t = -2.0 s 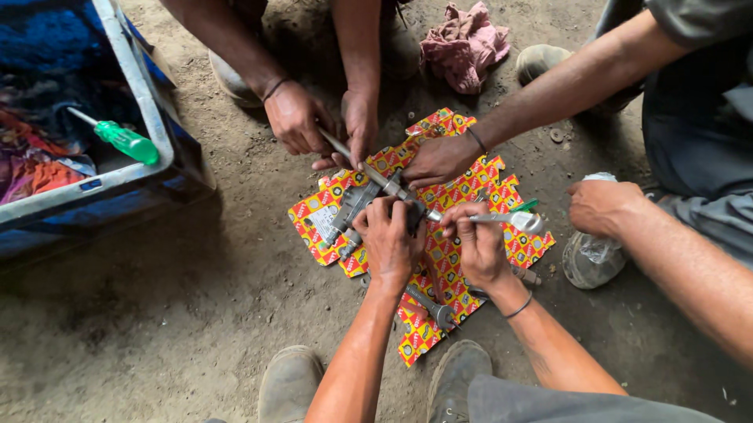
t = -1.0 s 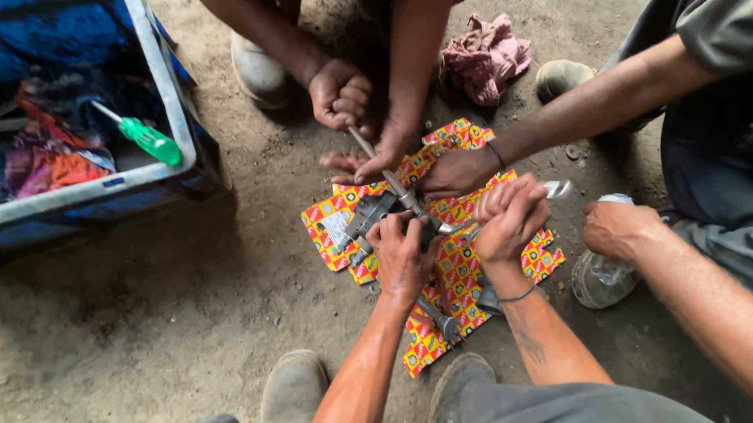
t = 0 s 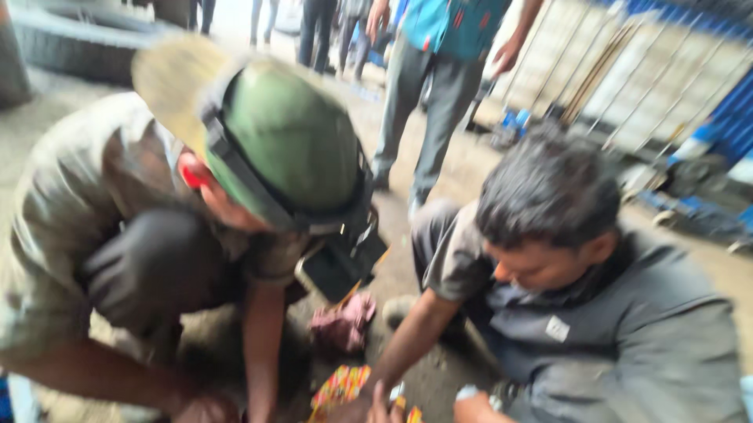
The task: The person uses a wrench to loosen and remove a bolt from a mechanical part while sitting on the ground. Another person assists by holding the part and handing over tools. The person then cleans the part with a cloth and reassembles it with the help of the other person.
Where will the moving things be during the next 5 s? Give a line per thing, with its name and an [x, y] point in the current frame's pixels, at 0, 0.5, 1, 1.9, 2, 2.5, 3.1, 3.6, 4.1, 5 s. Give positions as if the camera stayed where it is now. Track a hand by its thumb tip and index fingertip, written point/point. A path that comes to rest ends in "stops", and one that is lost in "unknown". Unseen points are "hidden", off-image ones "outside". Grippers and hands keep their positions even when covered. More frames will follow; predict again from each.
silver ring spanner: [394, 397] [397, 392] [383, 418] [383, 420] [382, 418] stops
left hand: [393, 382]/[383, 357] [392, 369]/[381, 347] outside stops
right hand: [401, 363]/[395, 393] [400, 358]/[396, 395] [385, 360]/[385, 399] [386, 358]/[382, 394] [384, 357]/[381, 392] stops

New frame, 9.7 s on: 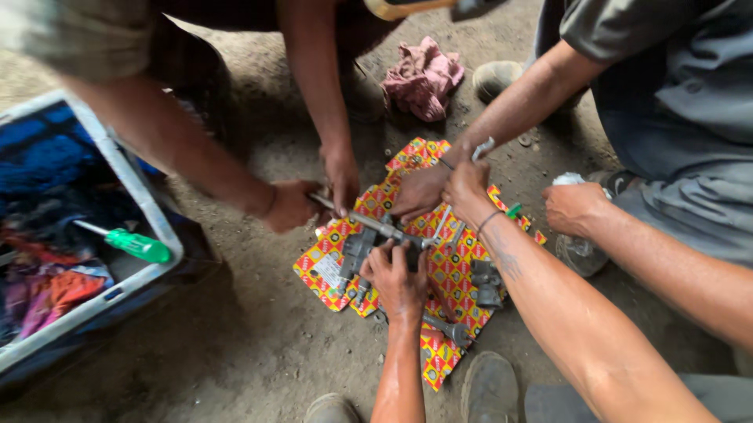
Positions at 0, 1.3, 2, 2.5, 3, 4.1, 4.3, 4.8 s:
silver ring spanner: [456, 193] [458, 193] [459, 196] [458, 195] [458, 194] [456, 190] [458, 193] [469, 203]
left hand: [426, 256]/[405, 244] [425, 255]/[406, 243] [426, 256]/[406, 244] [426, 257]/[406, 244] [426, 256]/[406, 242] [424, 252]/[405, 241] [428, 254]/[405, 242] [424, 250]/[395, 219]
right hand: [470, 136]/[463, 168] [471, 141]/[462, 167] [472, 142]/[463, 171] [473, 141]/[463, 168] [472, 140]/[461, 168] [469, 131]/[457, 156] [464, 145]/[455, 173] [482, 150]/[470, 185]

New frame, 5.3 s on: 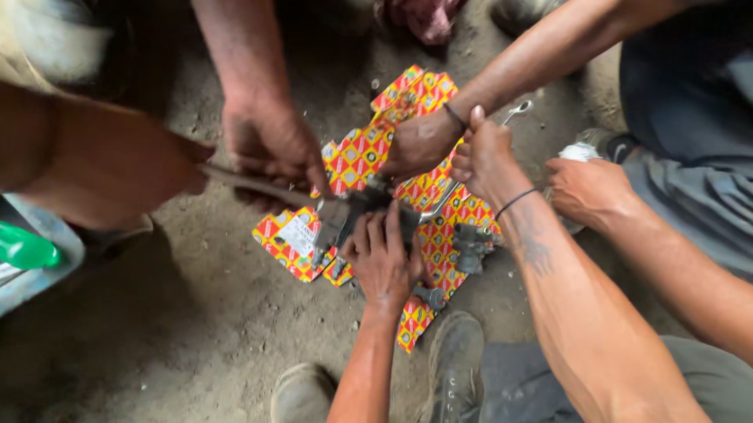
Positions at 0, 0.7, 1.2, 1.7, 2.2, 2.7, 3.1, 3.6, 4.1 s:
silver ring spanner: [471, 165] [477, 163] [478, 232] [491, 194] [480, 164] [483, 204] [551, 257] [505, 281] [492, 263]
dark grey metal valve block: [369, 223] [362, 223] [365, 220] [367, 224] [367, 218] [376, 227] [376, 227] [376, 227] [386, 227]
left hand: [415, 235]/[393, 202] [410, 232]/[374, 214] [412, 238]/[377, 216] [415, 233]/[379, 215] [411, 229]/[370, 207] [391, 277]/[338, 248] [407, 283]/[367, 251] [409, 282]/[367, 256] [425, 275]/[396, 266]
right hand: [481, 104]/[475, 135] [514, 106]/[483, 141] [503, 203]/[477, 217] [522, 142]/[491, 180] [511, 40]/[481, 71] [510, 149]/[483, 187] [535, 217]/[539, 251] [537, 250]/[501, 271] [519, 229]/[492, 253]

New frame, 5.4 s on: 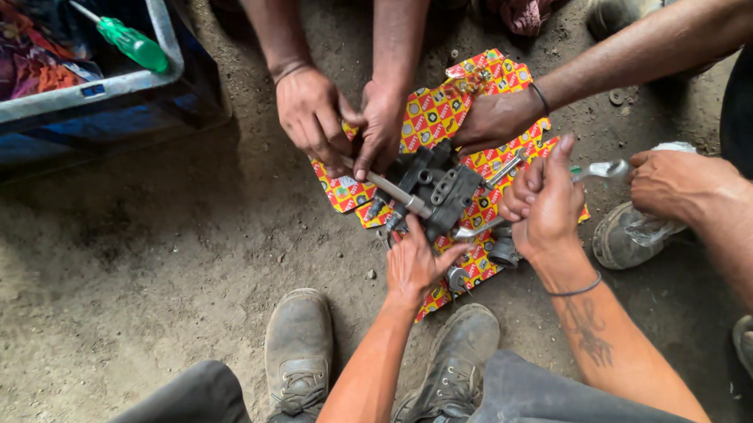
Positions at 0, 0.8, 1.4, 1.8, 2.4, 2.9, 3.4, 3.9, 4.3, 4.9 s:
silver ring spanner: [539, 201] [528, 200] [518, 200] [488, 198] [486, 192] [488, 205] [493, 202] [485, 202] [509, 212] [522, 206]
left hand: [465, 245]/[412, 222] [454, 238]/[412, 216] [445, 237]/[408, 225] [444, 241]/[409, 222] [437, 240]/[410, 214] [437, 245]/[411, 213] [453, 247]/[412, 216] [445, 243]/[409, 210] [443, 244]/[410, 211] [457, 248]/[416, 220]
right hand: [577, 140]/[540, 185] [567, 133]/[535, 180] [583, 135]/[570, 156] [537, 127]/[525, 147] [539, 128]/[517, 141] [531, 155]/[507, 158] [538, 152]/[516, 151] [513, 156]/[498, 173] [564, 182]/[529, 190] [580, 169]/[541, 186]

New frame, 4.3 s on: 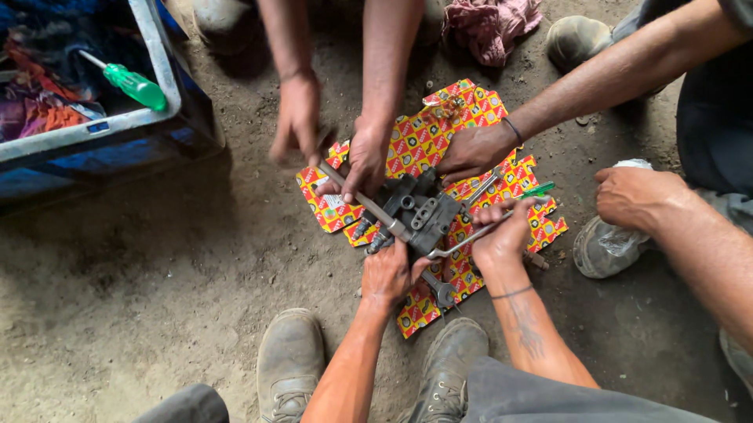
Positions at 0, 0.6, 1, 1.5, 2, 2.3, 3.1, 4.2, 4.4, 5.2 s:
left hand: [430, 261]/[398, 230] [442, 263]/[402, 239] stops
right hand: [538, 197]/[506, 206] [550, 185]/[515, 202] [542, 183]/[511, 200] [543, 187]/[510, 204] stops

